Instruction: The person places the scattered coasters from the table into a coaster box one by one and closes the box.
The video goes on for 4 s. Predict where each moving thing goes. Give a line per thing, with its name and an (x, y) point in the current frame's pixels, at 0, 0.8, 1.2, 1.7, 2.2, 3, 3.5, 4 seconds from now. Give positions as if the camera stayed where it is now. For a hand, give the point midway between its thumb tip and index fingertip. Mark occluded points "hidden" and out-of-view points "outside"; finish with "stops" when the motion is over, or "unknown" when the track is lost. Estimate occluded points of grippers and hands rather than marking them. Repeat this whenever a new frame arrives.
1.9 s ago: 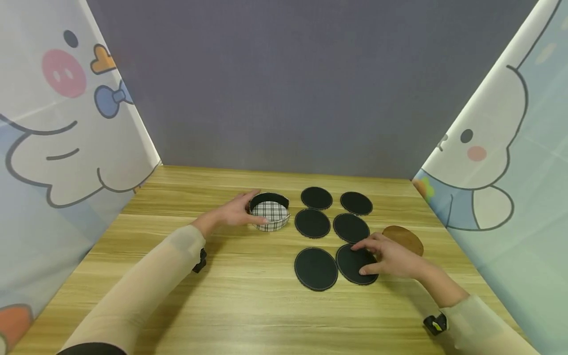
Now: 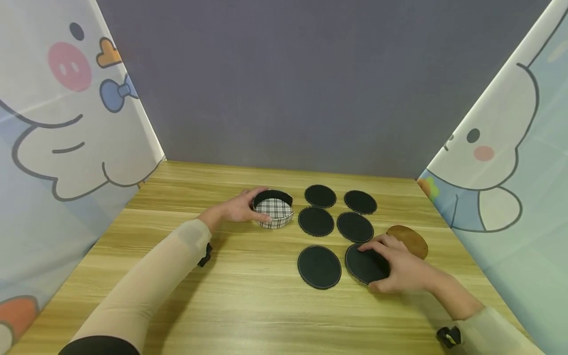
round black coaster: (367, 263) (332, 221) (317, 212) (303, 203) (288, 200) (272, 202) stops
right hand: (367, 274) (330, 227) (313, 216) (299, 207) (283, 203) (268, 206) stops

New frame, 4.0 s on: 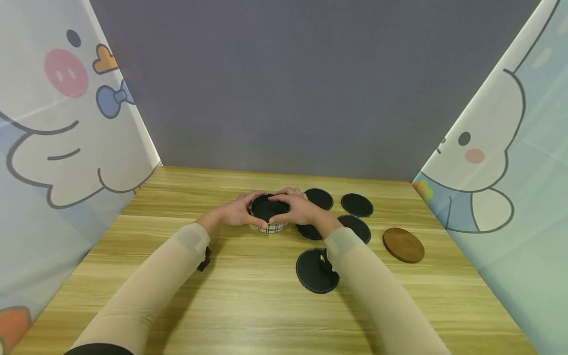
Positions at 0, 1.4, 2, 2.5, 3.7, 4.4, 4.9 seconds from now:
round black coaster: (318, 270) (318, 271) (313, 272) (312, 273) (314, 242) (299, 211) (280, 207)
right hand: (267, 211) (320, 274) (314, 278) (310, 282) (311, 247) (294, 214) (275, 208)

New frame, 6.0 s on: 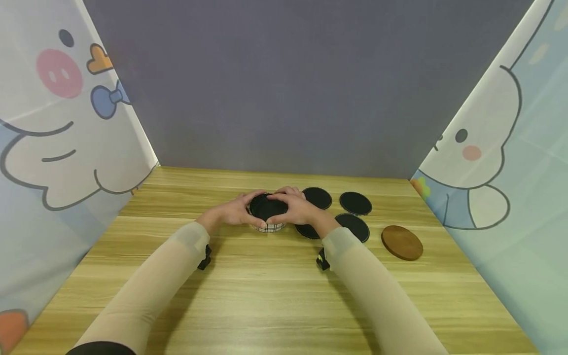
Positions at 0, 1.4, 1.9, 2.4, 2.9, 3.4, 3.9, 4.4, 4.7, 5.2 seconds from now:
round black coaster: (352, 227) (352, 228) (352, 231) (351, 232) (351, 233) (350, 234) (347, 223) (321, 211) (302, 206) (280, 206)
right hand: (265, 210) (350, 230) (352, 234) (352, 237) (350, 238) (350, 241) (345, 229) (318, 215) (298, 211) (276, 209)

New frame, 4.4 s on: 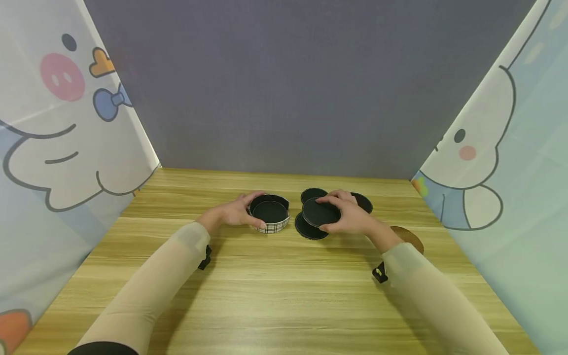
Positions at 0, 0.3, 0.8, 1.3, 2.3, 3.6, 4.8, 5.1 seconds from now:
round black coaster: (321, 212) (302, 207) (278, 207) (268, 206) stops
right hand: (318, 216) (299, 211) (276, 210) (266, 211) (269, 209) (321, 234) (312, 241) (314, 238)

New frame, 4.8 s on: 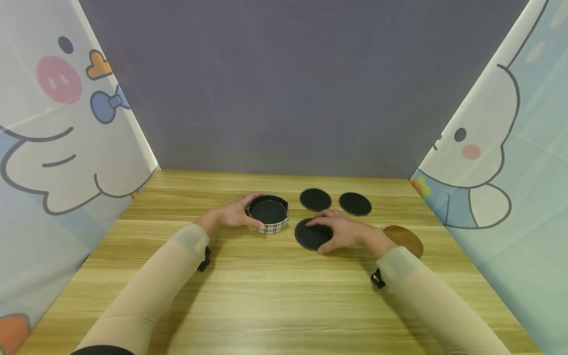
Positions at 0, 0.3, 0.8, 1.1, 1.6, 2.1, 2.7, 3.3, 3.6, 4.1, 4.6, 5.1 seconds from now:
round black coaster: (313, 234) (314, 231) (313, 212) (302, 207) (279, 207) (270, 207) stops
right hand: (312, 242) (313, 238) (310, 217) (298, 213) (274, 211) (265, 213) (265, 214) (285, 204) (318, 200) (350, 200) (351, 201) (350, 211)

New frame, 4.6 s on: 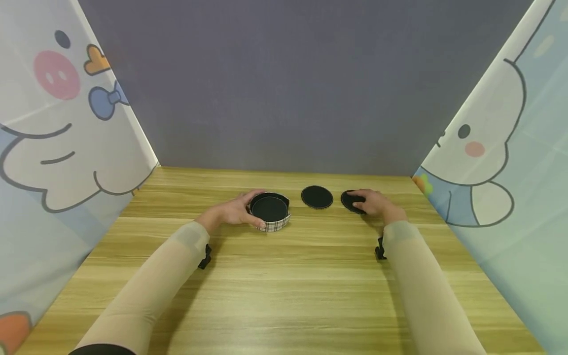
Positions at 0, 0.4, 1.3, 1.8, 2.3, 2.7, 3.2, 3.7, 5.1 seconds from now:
round black coaster: (356, 201) (355, 210) (351, 222) (351, 223) (337, 217) (317, 212) (289, 208) (270, 207) (269, 207)
right hand: (353, 199) (352, 209) (346, 221) (347, 229) (333, 221) (312, 216) (282, 213) (264, 212) (276, 204)

